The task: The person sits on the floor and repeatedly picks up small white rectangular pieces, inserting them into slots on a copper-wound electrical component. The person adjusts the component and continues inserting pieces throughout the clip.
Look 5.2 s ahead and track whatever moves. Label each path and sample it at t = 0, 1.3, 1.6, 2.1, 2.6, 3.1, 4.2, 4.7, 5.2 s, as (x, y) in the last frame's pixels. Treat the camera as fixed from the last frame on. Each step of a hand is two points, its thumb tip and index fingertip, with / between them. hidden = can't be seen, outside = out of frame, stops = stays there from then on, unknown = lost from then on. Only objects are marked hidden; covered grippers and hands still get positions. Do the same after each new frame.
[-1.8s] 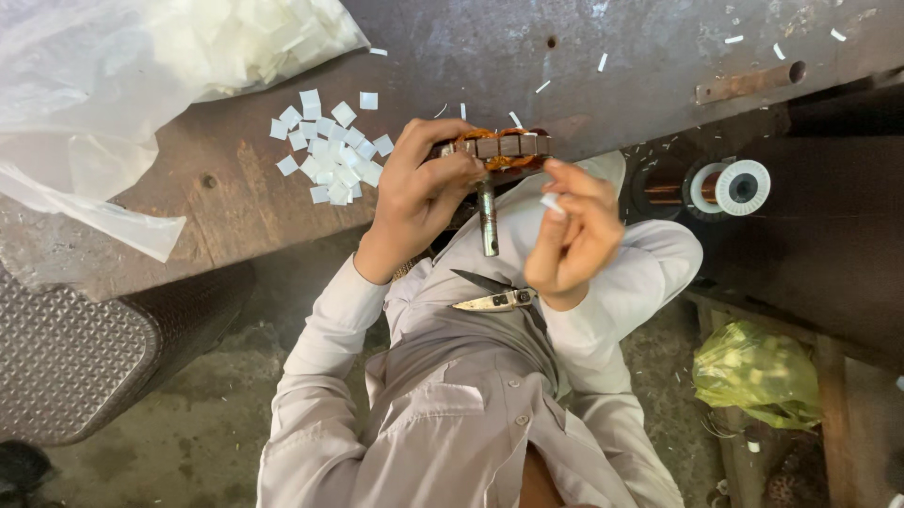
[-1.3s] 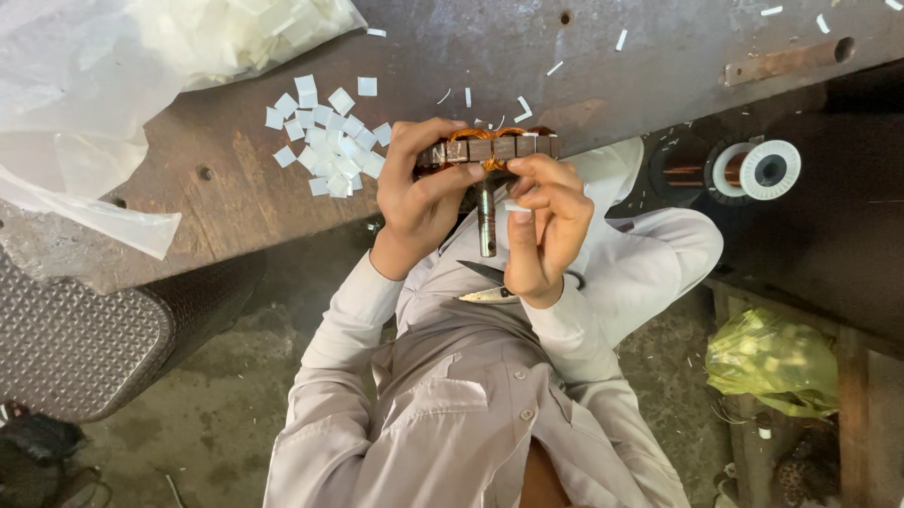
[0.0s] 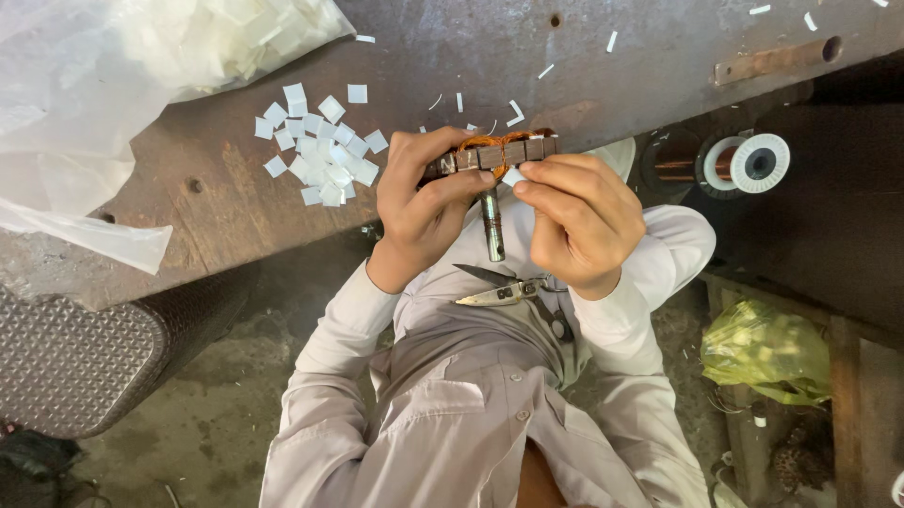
copper-wound stator with metal shaft: (487, 155) (486, 157) (488, 153) (488, 187) (485, 187) (485, 189) (478, 191) (469, 190) (477, 193)
small white insulation piece: (513, 176) (507, 175) (512, 164) (500, 202) hidden hidden hidden hidden hidden
left hand: (487, 175)/(484, 173) (482, 178)/(482, 173) (478, 175)/(482, 174) (511, 214)/(478, 159) (521, 238)/(493, 195) (522, 242)/(492, 198) (470, 230)/(458, 206) (452, 209)/(451, 195) (470, 199)/(477, 185)
right hand: (532, 179)/(527, 181) (534, 187)/(515, 178) (522, 176)/(513, 171) (522, 223)/(515, 140) (502, 267)/(519, 189) (498, 270)/(515, 191) (460, 265)/(491, 191) (456, 259)/(480, 188) (462, 247)/(490, 176)

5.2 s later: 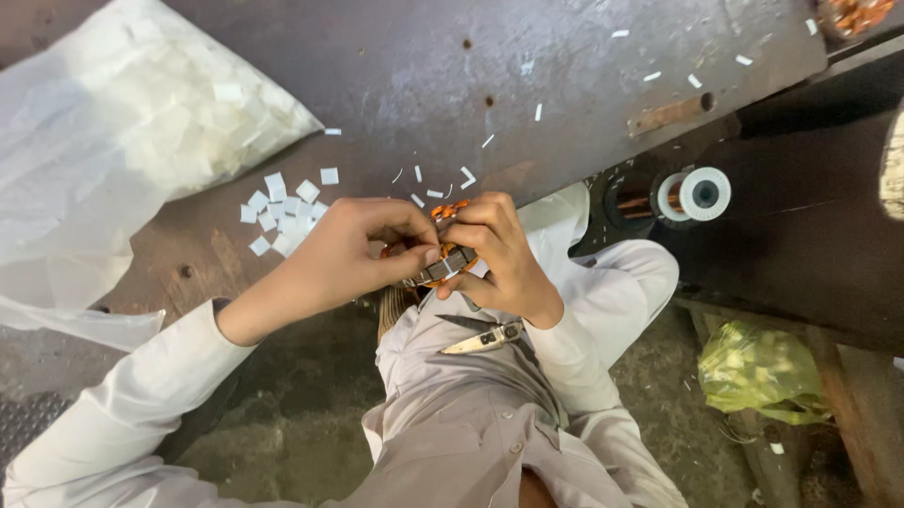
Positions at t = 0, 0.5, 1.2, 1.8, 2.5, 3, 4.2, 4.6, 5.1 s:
copper-wound stator with metal shaft: (438, 251) (442, 199) (462, 190) (461, 191) (474, 187) (467, 203) (473, 202) stops
left hand: (431, 257)/(436, 244) (427, 233)/(429, 190) (473, 213)/(468, 199) (474, 210)/(466, 177) (476, 205)/(464, 198) (470, 217)/(462, 183) (479, 217)/(458, 213) (480, 214)/(466, 210) (477, 215)/(467, 208)
right hand: (432, 299)/(448, 235) (439, 210)/(465, 165) (490, 204)/(495, 194) (460, 215)/(487, 196) (483, 205)/(493, 199) (475, 216)/(484, 209) (488, 215)/(503, 212) (492, 210)/(499, 208) (386, 124)/(362, 105)

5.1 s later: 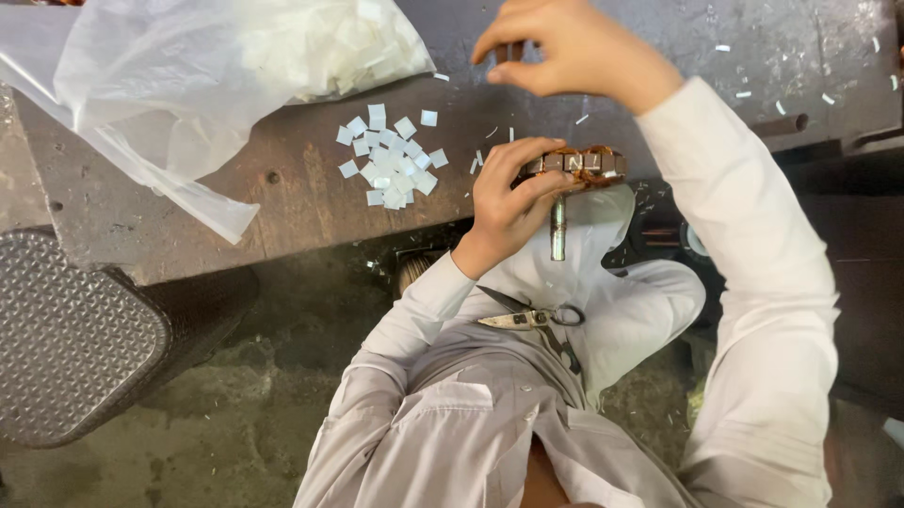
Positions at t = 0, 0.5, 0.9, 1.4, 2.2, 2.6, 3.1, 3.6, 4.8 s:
copper-wound stator with metal shaft: (568, 165) (554, 174) (539, 180) (562, 171) (567, 170) (584, 165) (603, 162) (590, 162) (598, 155)
small white insulation piece: (429, 119) (427, 116) (588, 50) (628, 182) (589, 180) (613, 169) (629, 164) (617, 167) (633, 157)
left hand: (562, 184)/(563, 171) (561, 195)/(554, 179) (548, 197)/(545, 178) (562, 191)/(561, 178) (572, 187)/(566, 178) (594, 184)/(591, 177) (606, 180)/(605, 146) (601, 183)/(602, 135) (623, 169)/(624, 125)
right hand: (499, 81)/(482, 58) (440, 111)/(442, 99) (595, 62)/(607, 37) (627, 181)/(642, 180) (597, 197)/(596, 187) (613, 197)/(618, 178) (631, 193)/(628, 169) (629, 197)/(620, 175) (648, 166)/(642, 160)

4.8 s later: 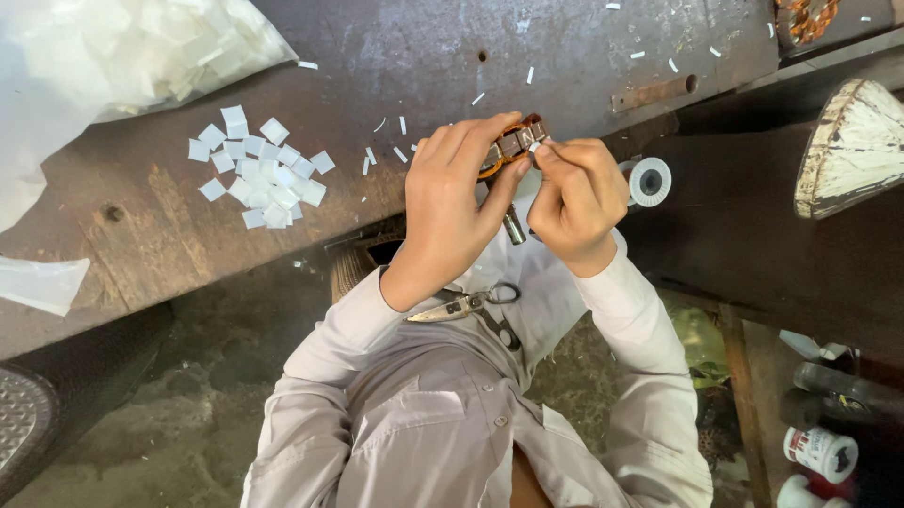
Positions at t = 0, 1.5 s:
small white insulation piece: (534, 147) (533, 176)
left hand: (525, 162)/(516, 115) (508, 181)/(506, 140)
right hand: (553, 150)/(545, 148) (534, 171)/(549, 171)

